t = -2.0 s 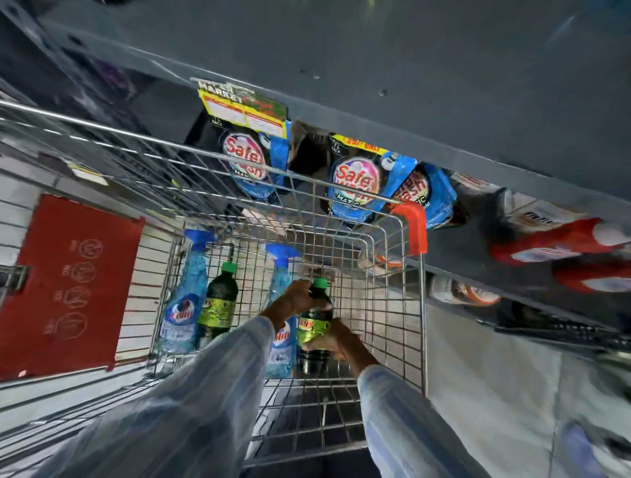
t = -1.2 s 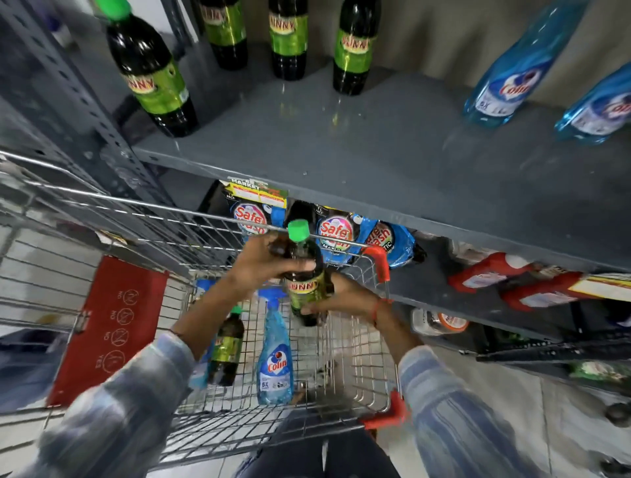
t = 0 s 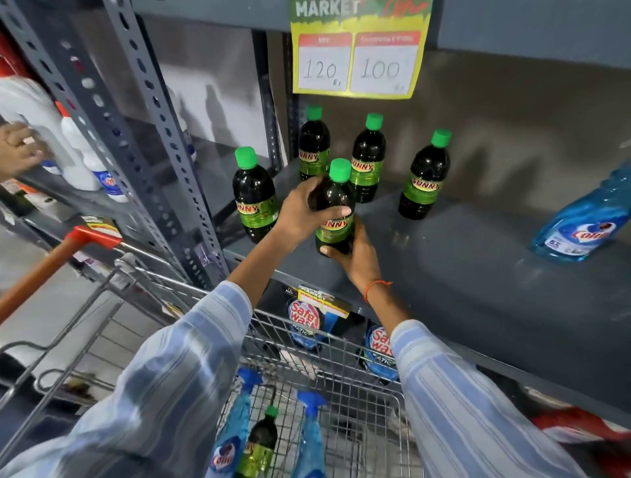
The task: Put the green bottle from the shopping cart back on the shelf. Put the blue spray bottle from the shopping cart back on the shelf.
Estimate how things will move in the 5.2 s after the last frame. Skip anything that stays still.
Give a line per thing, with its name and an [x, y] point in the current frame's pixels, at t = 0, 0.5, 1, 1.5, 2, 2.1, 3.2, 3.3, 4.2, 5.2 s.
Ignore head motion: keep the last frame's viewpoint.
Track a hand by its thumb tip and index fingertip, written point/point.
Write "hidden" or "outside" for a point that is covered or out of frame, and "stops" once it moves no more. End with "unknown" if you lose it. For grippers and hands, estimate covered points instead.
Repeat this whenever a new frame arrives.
dark bottle with green cap and label: [259, 448] [259, 448] [262, 458] [296, 335] [403, 231] [405, 229] [399, 234] stops
blue spray bottle: [311, 445] [311, 445] [311, 445] [311, 445] [311, 445] [311, 445] [307, 474] [311, 468] outside outside
left hand: [350, 211]/[325, 180] [273, 418]/[261, 403] [280, 433]/[265, 429] [308, 329]/[300, 311] [429, 232]/[408, 210] [431, 228]/[411, 207] [313, 475]/[308, 462] [312, 470]/[309, 453] outside outside
right hand: [321, 245]/[353, 216] [272, 440]/[285, 447] outside/[262, 472] [289, 391]/[309, 340] [387, 268]/[414, 236] [389, 263]/[415, 234] outside outside outside outside

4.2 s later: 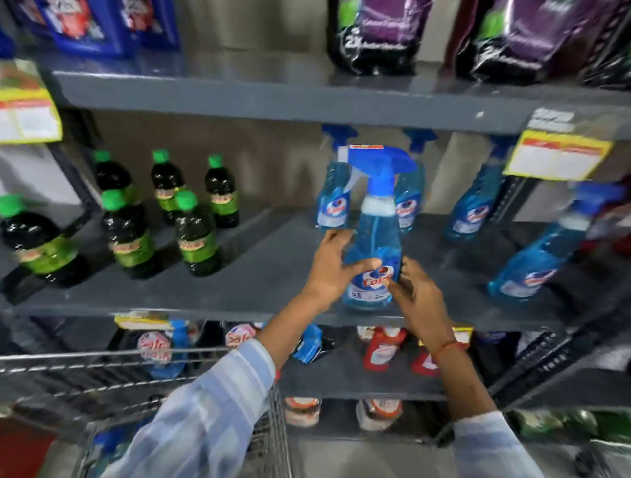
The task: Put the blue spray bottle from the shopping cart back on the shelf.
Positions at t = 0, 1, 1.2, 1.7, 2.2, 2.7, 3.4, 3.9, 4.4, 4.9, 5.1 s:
blue spray bottle: [376, 241] [427, 237] [427, 237] [427, 237] [427, 237] [427, 237] [427, 237] [427, 237] [424, 233] [438, 253] [438, 253]
blue spray bottle: [103, 451] [103, 451] [103, 451] outside outside [165, 356] [340, 234] [336, 226] stops
left hand: [381, 264]/[368, 240] [367, 271]/[355, 245] [244, 323]/[242, 307] [105, 475]/outside outside [161, 369]/[166, 339] [350, 242]/[342, 222] [354, 237]/[321, 209] [430, 289]/[402, 261] [434, 297]/[404, 257] [379, 279]/[338, 259]
right hand: [386, 279]/[390, 260] [383, 285]/[398, 267] [266, 333]/[279, 315] outside outside [189, 403]/[200, 383] [357, 266]/[362, 256] [386, 255]/[391, 244] [427, 283]/[433, 269] [449, 290]/[462, 269] [408, 303]/[408, 297]

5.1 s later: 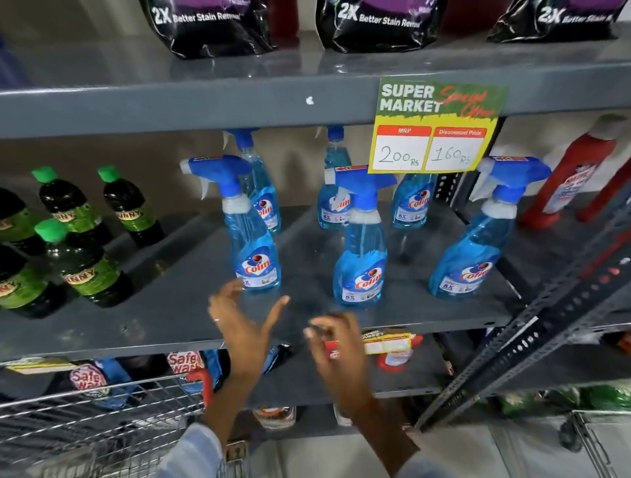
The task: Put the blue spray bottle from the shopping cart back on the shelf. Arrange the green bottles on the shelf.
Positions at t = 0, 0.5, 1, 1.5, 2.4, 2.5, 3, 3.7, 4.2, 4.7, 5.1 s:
dark bottle with green cap and label: [15, 284] [15, 284] [15, 284] [15, 284] [15, 284] [15, 284] [15, 284] [15, 284] [15, 284] [7, 294] outside
dark bottle with green cap and label: [86, 267] [86, 267] [86, 267] [86, 267] [86, 267] [86, 267] [86, 271] [93, 284] stops
blue spray bottle: [249, 237] [255, 247] [258, 257] [256, 257] [249, 263] stops
left hand: [286, 297]/[239, 279] [262, 308]/[249, 284] [260, 318]/[255, 294] [258, 318]/[252, 294] [161, 315]/[137, 307] [110, 321]/[79, 315] [92, 312]/[94, 288] [92, 330]/[96, 294] [30, 314]/outside [23, 336]/[12, 308] outside
right hand: [311, 326]/[313, 318] [266, 302]/[272, 280] [262, 313]/[274, 292] [263, 313]/[272, 291] [189, 337]/[204, 325] [135, 338]/[144, 327] [105, 301]/[122, 275] [99, 320]/[117, 288] [29, 331]/[43, 306] [36, 323]/[48, 305] [31, 337]/[42, 316]

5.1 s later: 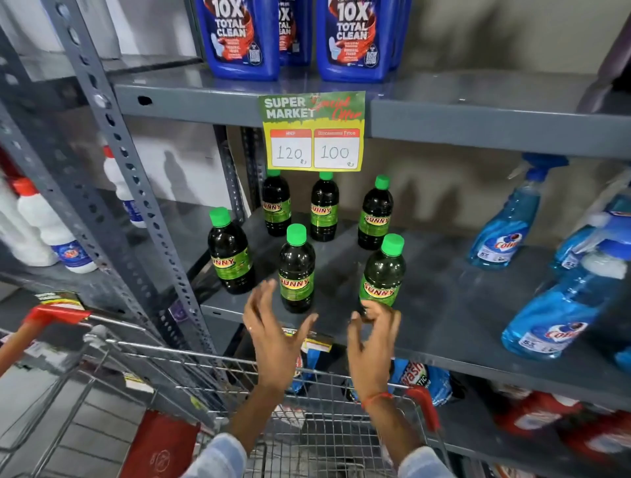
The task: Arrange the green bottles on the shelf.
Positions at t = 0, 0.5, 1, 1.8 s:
left hand: [322, 318]/[283, 284] [362, 321]/[356, 290] [362, 325]/[355, 293] [318, 304]/[292, 289]
right hand: [359, 317]/[368, 300] [373, 324]/[383, 296] [370, 323]/[382, 296] [367, 324]/[380, 303]

